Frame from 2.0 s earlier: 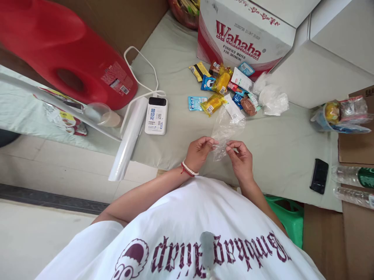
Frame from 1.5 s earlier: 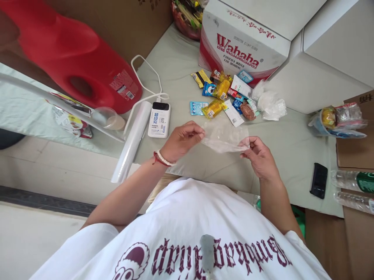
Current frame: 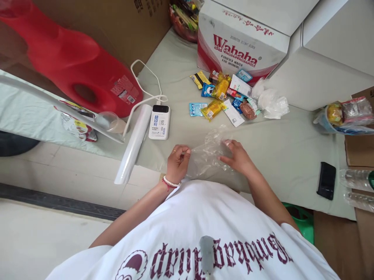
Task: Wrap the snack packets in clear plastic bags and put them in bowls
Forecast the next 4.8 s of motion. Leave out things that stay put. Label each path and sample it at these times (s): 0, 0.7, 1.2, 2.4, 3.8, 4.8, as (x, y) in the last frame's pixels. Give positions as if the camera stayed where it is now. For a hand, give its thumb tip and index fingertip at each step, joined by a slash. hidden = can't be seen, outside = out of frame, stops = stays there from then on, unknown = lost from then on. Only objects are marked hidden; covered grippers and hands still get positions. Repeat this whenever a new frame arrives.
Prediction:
clear plastic bag: (207, 156) (221, 150) (224, 148) (220, 159) stops
brown snack packet: (247, 110) (247, 110) (247, 110) (220, 147) (221, 150) (221, 150)
pink plastic bowl: (185, 25) (185, 25) (185, 25) (185, 25) (161, 46) (223, 81)
bunch of assorted snack packets: (186, 12) (186, 12) (186, 12) (186, 12) (159, 28) (223, 87)
left hand: (189, 151)/(190, 154) (217, 134)/(215, 137) (208, 138)/(209, 133) (207, 158)/(209, 141) (201, 159)/(205, 145) (201, 157)/(204, 145)
right hand: (220, 155)/(223, 146) (236, 137)/(236, 140) (242, 129)/(241, 133) (227, 148)/(229, 150) (169, 65)/(170, 63) (245, 88)/(249, 102)

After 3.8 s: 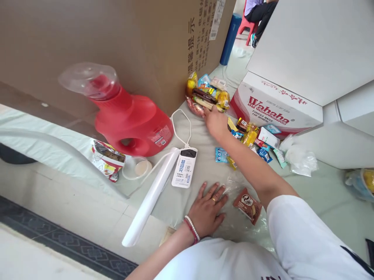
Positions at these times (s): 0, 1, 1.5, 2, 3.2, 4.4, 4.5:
clear plastic bag: (243, 214) (243, 214) (243, 214) (243, 214) (248, 229) (246, 228) (245, 228)
brown snack packet: (248, 206) (248, 206) (248, 206) (248, 206) (248, 206) (259, 220) (257, 221)
pink plastic bowl: (205, 103) (259, 140) (259, 142) outside (345, 213) stops
bunch of assorted snack packets: (207, 92) (253, 139) (248, 139) (246, 143) stops
left hand: (225, 216)/(229, 198) (224, 212)/(228, 196) (224, 211)/(228, 196) (222, 210)/(226, 193) (223, 222)/(228, 214) (224, 184)/(220, 183) (234, 195)/(228, 196)
right hand: (205, 115)/(205, 111) (279, 147)/(282, 159) (280, 146)/(279, 149) outside (288, 251)/(284, 238) (258, 225)/(260, 212) (257, 225)/(258, 211)

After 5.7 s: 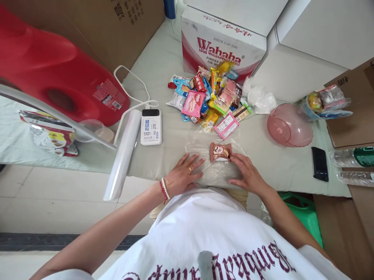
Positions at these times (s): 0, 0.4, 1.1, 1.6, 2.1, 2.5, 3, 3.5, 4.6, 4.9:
clear plastic bag: (215, 163) (217, 157) (221, 156) (221, 155) (225, 156) (228, 163) (228, 161) (227, 162) (222, 157) (228, 154)
brown snack packet: (220, 152) (220, 152) (223, 156) (226, 153) (238, 152) (223, 156) (222, 156) (219, 156) (223, 158) (222, 158)
left hand: (199, 185)/(201, 177) (196, 160)/(195, 163) (212, 159)/(219, 155) (209, 165)/(212, 166) (200, 171)/(205, 173) (200, 175)/(204, 179) (211, 163)/(212, 153) (206, 157)/(206, 146) (185, 155)/(185, 147) (223, 183)/(234, 181)
right hand: (229, 177)/(229, 158) (241, 167)/(236, 167) (235, 152)/(233, 151) (231, 152)/(230, 151) (243, 149)/(242, 150) (226, 152)/(225, 153) (230, 180)/(228, 178) (222, 165)/(221, 150) (230, 153)/(229, 156) (230, 153)/(229, 156)

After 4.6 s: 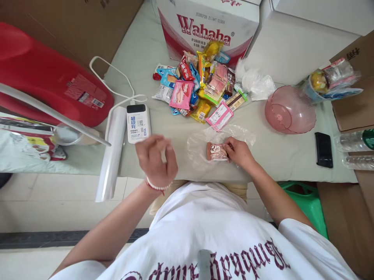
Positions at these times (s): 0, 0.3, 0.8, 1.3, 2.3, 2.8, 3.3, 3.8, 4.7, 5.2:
clear plastic bag: (217, 150) (222, 147) (217, 144) (219, 148) (207, 141) (214, 147) (218, 146) (209, 144) (241, 134) (277, 114)
brown snack packet: (217, 152) (217, 151) (215, 148) (218, 150) (211, 145) (213, 148) (216, 144) (209, 144) (241, 134) (277, 114)
left hand: (172, 152)/(172, 143) (218, 177)/(228, 175) (184, 135)/(182, 138) (216, 152)/(219, 147) (191, 142)/(193, 138) (212, 149)/(214, 150) (217, 161)/(227, 152) (213, 162)/(222, 153) (207, 167)/(217, 160) (174, 163)/(180, 158)
right hand: (224, 145)/(224, 149) (225, 145)/(224, 149) (225, 145)/(224, 148) (228, 143)/(228, 146) (212, 156)/(204, 147) (213, 158)/(204, 151) (235, 157)/(237, 153) (216, 139)/(213, 140) (252, 134)/(249, 128) (282, 107)/(284, 109)

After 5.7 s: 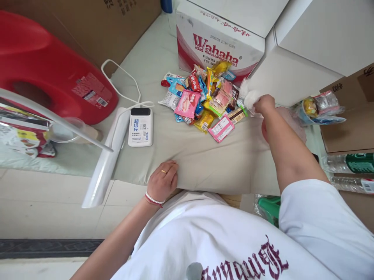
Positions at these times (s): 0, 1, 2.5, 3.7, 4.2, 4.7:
clear plastic bag: (252, 100) (220, 156) (215, 160) (207, 173) (205, 165) (201, 160)
left hand: (174, 173)/(182, 169) (211, 154)/(206, 156) (196, 167)/(189, 158) (194, 156)/(209, 159) (183, 151)/(197, 150) (173, 153)/(165, 143)
right hand: (255, 100)/(258, 103) (235, 162)/(233, 158) (237, 148)/(237, 149) (235, 171)/(214, 148) (233, 153)/(234, 153) (214, 137)/(218, 138)

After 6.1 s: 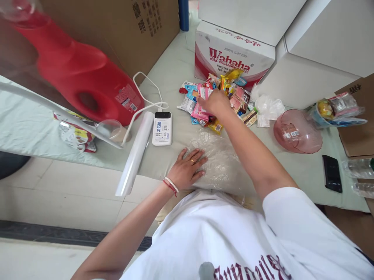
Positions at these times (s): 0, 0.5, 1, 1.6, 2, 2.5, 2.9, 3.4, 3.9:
pink snack packet with white label: (202, 111) (201, 109) (220, 159) (211, 163) (209, 159) (208, 159) (214, 158) stops
pink snack packet: (200, 113) (200, 110) (218, 162) (211, 165) (208, 161) (207, 162) (213, 163) stops
left hand: (203, 172)/(207, 159) (201, 171)/(206, 161) (204, 175)/(207, 159) (196, 167)/(198, 155) (190, 168)/(193, 154) (181, 181)/(194, 169) (183, 184)/(190, 183) (195, 146)/(188, 153) (191, 139)/(186, 146)
right hand: (195, 99)/(209, 97) (203, 120)/(207, 103) (227, 170)/(218, 148) (217, 171)/(210, 151) (211, 167)/(213, 148) (210, 169)/(209, 148) (234, 193)/(227, 192) (229, 179)/(230, 164) (239, 156)/(239, 161)

